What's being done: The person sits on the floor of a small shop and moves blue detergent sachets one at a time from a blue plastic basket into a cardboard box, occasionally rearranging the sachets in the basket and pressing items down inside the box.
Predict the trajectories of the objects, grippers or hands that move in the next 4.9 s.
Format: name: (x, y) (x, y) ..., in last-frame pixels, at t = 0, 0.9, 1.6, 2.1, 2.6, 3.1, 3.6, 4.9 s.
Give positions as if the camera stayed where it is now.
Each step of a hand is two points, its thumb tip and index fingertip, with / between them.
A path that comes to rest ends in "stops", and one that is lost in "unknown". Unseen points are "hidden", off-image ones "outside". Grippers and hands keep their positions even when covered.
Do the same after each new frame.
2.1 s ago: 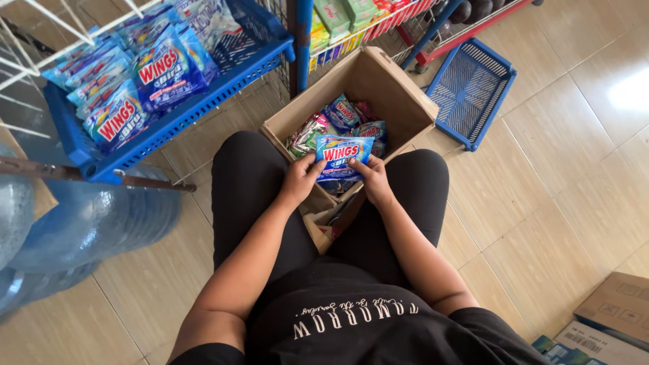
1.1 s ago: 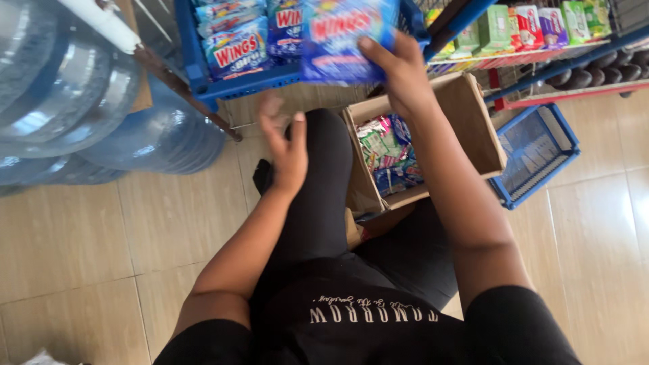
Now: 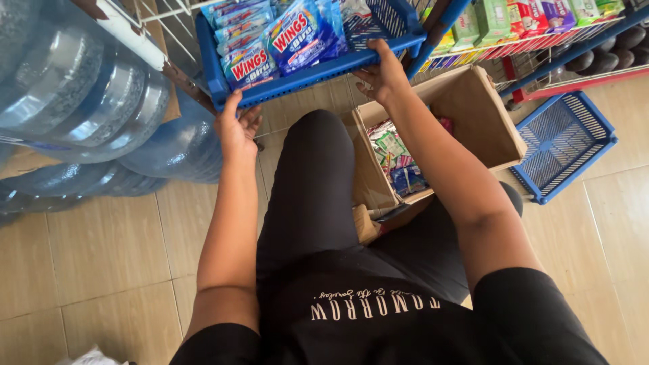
blue plastic basket of sachets: (309, 43) (321, 95) (321, 92) (335, 148) (443, 162) (504, 159) (533, 151) (528, 151)
open cardboard box: (436, 142) (436, 142) (436, 142) (436, 142) (436, 142) (436, 142) (436, 142) (394, 152)
left hand: (236, 92)/(238, 95) (239, 137)/(224, 132) (239, 132)/(228, 127) (239, 187)/(233, 176) (339, 171)/(335, 161) (418, 128)/(415, 117) (470, 99)/(466, 86) (404, 209)/(398, 199)
right hand: (368, 38)/(362, 46) (413, 147)/(400, 144) (404, 130)/(404, 110) (420, 189)/(419, 171) (500, 232)/(503, 216) (528, 238)/(536, 229) (535, 230)/(544, 225) (538, 227)/(582, 220)

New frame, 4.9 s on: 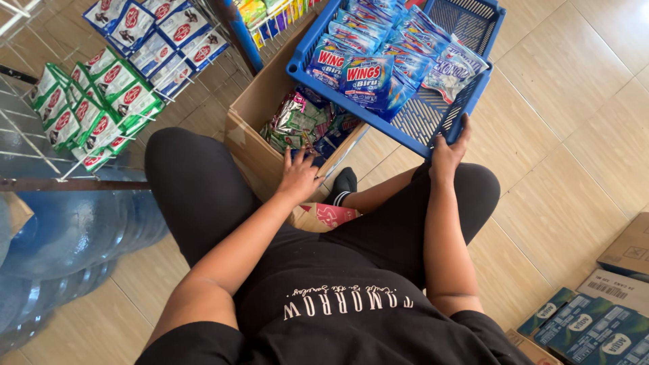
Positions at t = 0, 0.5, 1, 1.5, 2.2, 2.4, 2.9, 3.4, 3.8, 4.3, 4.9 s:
blue plastic basket of sachets: (390, 69) (384, 67) (381, 64) (382, 68) (400, 100) (400, 102) (379, 82) (372, 78) (373, 64) (370, 69) (366, 75)
open cardboard box: (289, 132) (293, 129) (291, 132) (289, 128) (302, 140) (301, 136) (287, 128) stops
blue Wings detergent sachet: (365, 79) (365, 79) (365, 79) (365, 79) (365, 79) (365, 79) (365, 79) (365, 79) (355, 76) (418, 62) (442, 98)
left hand: (325, 179)/(316, 172) (328, 183)/(323, 181) (326, 181)/(320, 175) (327, 181)/(317, 161) (275, 114)/(260, 95) (281, 100)/(269, 83) (319, 103)/(310, 74) (335, 121)/(331, 85) (339, 115)/(336, 83) (341, 99)/(331, 88) (338, 106)/(327, 94)
right hand: (439, 132)/(469, 105) (420, 140)/(452, 118) (398, 148)/(426, 124) (423, 129)/(451, 117) (429, 123)/(461, 118) (426, 123)/(462, 114) (421, 129)/(465, 112) (366, 70)/(387, 38) (374, 76)/(381, 65) (442, 57)/(449, 51) (472, 92)/(467, 81)

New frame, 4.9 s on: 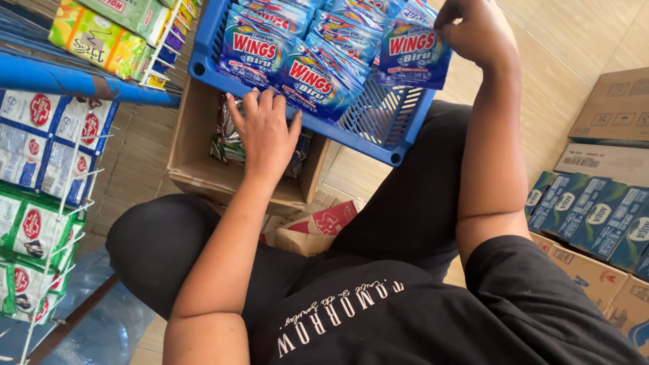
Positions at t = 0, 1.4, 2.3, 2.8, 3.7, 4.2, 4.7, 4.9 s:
blue Wings detergent sachet: (309, 84) (309, 84) (302, 87) (411, 56) (418, 67) (401, 66) (393, 74) (393, 74)
right hand: (447, 36)/(438, 23) (414, 40)/(418, 27) (314, 79)/(316, 58) (425, 45)/(427, 33) (432, 43)/(433, 28) (413, 55)/(415, 31) (373, 40)/(377, 30) (324, 91)/(337, 63)

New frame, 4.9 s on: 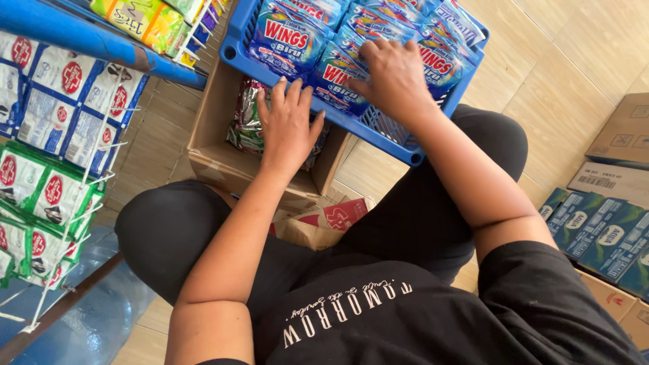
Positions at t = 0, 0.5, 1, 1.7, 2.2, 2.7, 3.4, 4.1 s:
blue Wings detergent sachet: (341, 81) (391, 94) (423, 76) (422, 77) (410, 82) stops
right hand: (349, 84)/(365, 56) (406, 86)/(410, 71) (436, 67)/(440, 53) (425, 45)/(433, 28) (397, 13)/(386, 9) (386, 6)/outside (368, 31)/(389, 16) (381, 21)/(381, 8)

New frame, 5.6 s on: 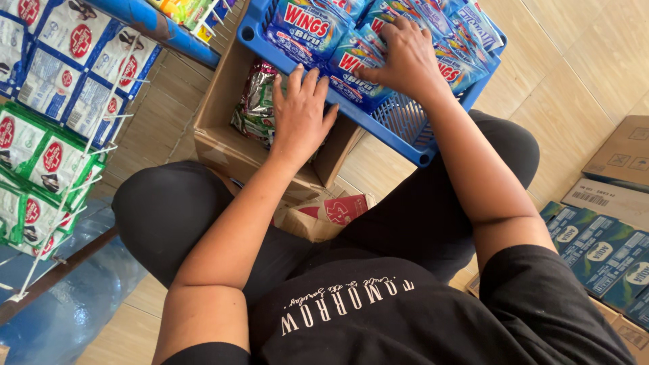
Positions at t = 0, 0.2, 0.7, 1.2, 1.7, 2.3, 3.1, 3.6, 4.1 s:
blue Wings detergent sachet: (357, 71) (357, 72) (372, 56) (369, 64) stops
right hand: (360, 78)/(384, 33) (359, 91)/(381, 42) (383, 66)/(406, 10) (348, 61)/(350, 15) (345, 72)/(322, 63) (342, 72)/(320, 63) (342, 71)/(324, 63) (383, 46)/(380, 14) (395, 53)/outside

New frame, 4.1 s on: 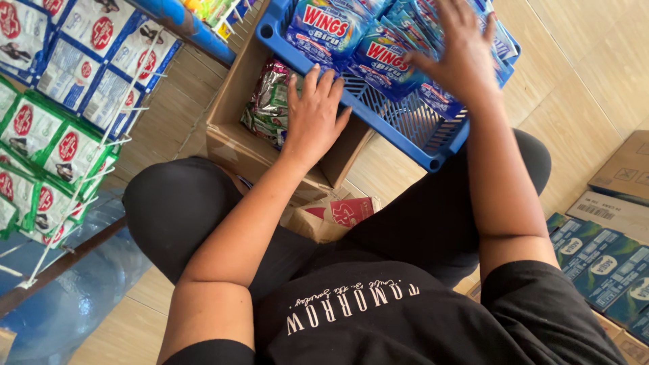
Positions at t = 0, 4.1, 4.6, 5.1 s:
bunch of blue Wings sachets: hidden (300, 150) (289, 146) (287, 138)
right hand: (409, 58)/outside (282, 128)/(281, 123) (276, 128)/(272, 119) (308, 138)/(297, 122)

